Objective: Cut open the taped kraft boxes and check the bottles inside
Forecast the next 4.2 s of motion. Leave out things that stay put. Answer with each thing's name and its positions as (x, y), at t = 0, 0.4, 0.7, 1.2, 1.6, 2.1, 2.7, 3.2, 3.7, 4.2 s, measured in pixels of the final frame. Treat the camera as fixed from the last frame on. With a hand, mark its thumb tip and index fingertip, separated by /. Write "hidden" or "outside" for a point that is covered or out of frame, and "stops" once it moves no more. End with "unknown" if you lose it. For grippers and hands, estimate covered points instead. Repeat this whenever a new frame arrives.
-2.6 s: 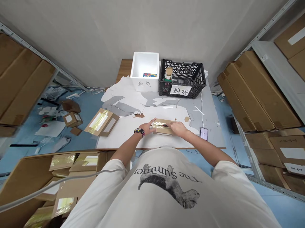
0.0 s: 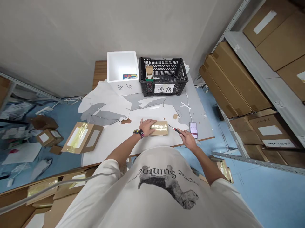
red and black utility knife: (178, 130) (177, 134) (175, 131) (175, 132) (175, 131) (173, 130) (175, 125) (182, 131) (175, 130) (178, 130)
left hand: (155, 129)/(157, 121) (155, 127)/(156, 121) (155, 126)/(157, 120) (155, 127)/(157, 121) (155, 126)/(157, 120) (155, 125)/(157, 120) (155, 125)/(157, 121) (157, 133)/(159, 128) (158, 137)/(161, 127) (161, 135)/(161, 127)
right hand: (181, 134)/(177, 128) (179, 137)/(176, 131) (177, 136)/(173, 129) (178, 136)/(174, 129) (177, 135)/(173, 128) (175, 135)/(172, 128) (178, 128)/(174, 123) (183, 132)/(181, 131) (177, 132)/(174, 131) (181, 131)/(178, 132)

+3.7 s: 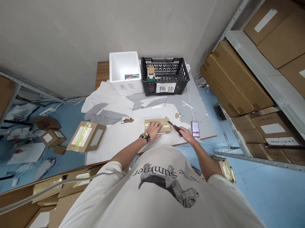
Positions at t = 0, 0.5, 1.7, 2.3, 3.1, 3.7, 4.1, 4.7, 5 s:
red and black utility knife: (176, 129) (180, 128) (179, 129) (171, 121) (133, 133) (135, 133) stops
left hand: (160, 135)/(163, 126) (163, 134)/(163, 126) (162, 134)/(164, 127) (163, 124)/(160, 118) (134, 135)/(134, 132) (137, 134)/(140, 132) (138, 134)/(141, 131) stops
right hand: (179, 131)/(175, 129) (183, 129)/(180, 131) (176, 130)/(180, 131) (167, 125)/(165, 120) (152, 133)/(151, 126) (152, 129)/(152, 126) (153, 129)/(153, 128) (152, 134)/(153, 129) (151, 132)/(151, 129)

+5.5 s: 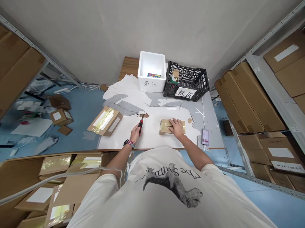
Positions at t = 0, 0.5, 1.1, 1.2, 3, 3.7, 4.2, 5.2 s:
red and black utility knife: (141, 124) (153, 131) (151, 128) (150, 127) (140, 129) stops
left hand: (141, 126)/(140, 124) (152, 135)/(155, 129) (148, 132)/(150, 126) (147, 131)/(148, 125) (165, 122)/(165, 126) (170, 123)/(169, 125) (170, 122)/(167, 121) (167, 124)/(168, 121)
right hand: (170, 127)/(169, 120) (169, 125)/(168, 120) (168, 123)/(167, 122) (168, 123)/(167, 122) (189, 127)/(182, 126) (192, 128)/(187, 128) (192, 129)/(187, 129) (175, 130)/(176, 126)

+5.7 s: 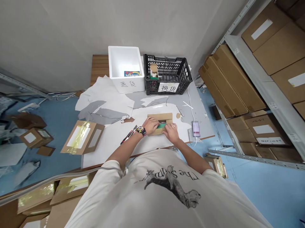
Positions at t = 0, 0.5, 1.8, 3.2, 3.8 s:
left hand: (157, 125)/(160, 126) (156, 133)/(154, 131) (154, 136)/(154, 121) (154, 129)/(153, 124) (152, 133)/(152, 117)
right hand: (164, 131)/(163, 130) (162, 133)/(163, 133) (160, 130)/(157, 126) unknown

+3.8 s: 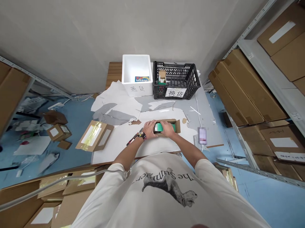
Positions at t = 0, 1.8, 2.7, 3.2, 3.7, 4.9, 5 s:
small taped kraft box: (165, 127) (162, 117) stops
green product box: (162, 127) (175, 114) (166, 119) (160, 132) (159, 137) (156, 136) (155, 136)
left hand: (157, 136)/(158, 120) (157, 126)/(158, 110) (159, 121)/(158, 114) (161, 136)/(158, 126) (161, 140)/(161, 131) (156, 143)/(156, 129) (157, 142)/(157, 130)
right hand: (162, 132)/(160, 125) (175, 115)/(181, 110) (171, 121)/(172, 117) (168, 134)/(169, 131) (163, 136)/(161, 134) (158, 137)/(161, 134) (158, 137)/(160, 134)

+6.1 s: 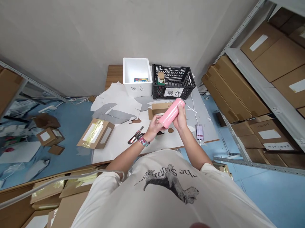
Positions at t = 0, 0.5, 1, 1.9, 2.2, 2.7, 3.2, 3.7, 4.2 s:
pink bottle: (172, 113) (169, 113) (167, 113) (166, 119) (163, 118) (168, 120) (161, 123) (163, 127) (163, 127)
left hand: (163, 122)/(162, 118) (160, 118)/(172, 123) (163, 121)/(164, 116) (161, 125)/(164, 119) (163, 127)/(159, 116) (159, 137)/(159, 128) (161, 135)/(159, 127) stops
right hand: (179, 104)/(175, 102) (176, 104)/(170, 105) (172, 106)/(170, 105) (170, 112)/(169, 104) (172, 108)/(169, 103) (174, 113)/(177, 109) (161, 121)/(165, 114) (160, 128)/(164, 119) (161, 128)/(165, 119)

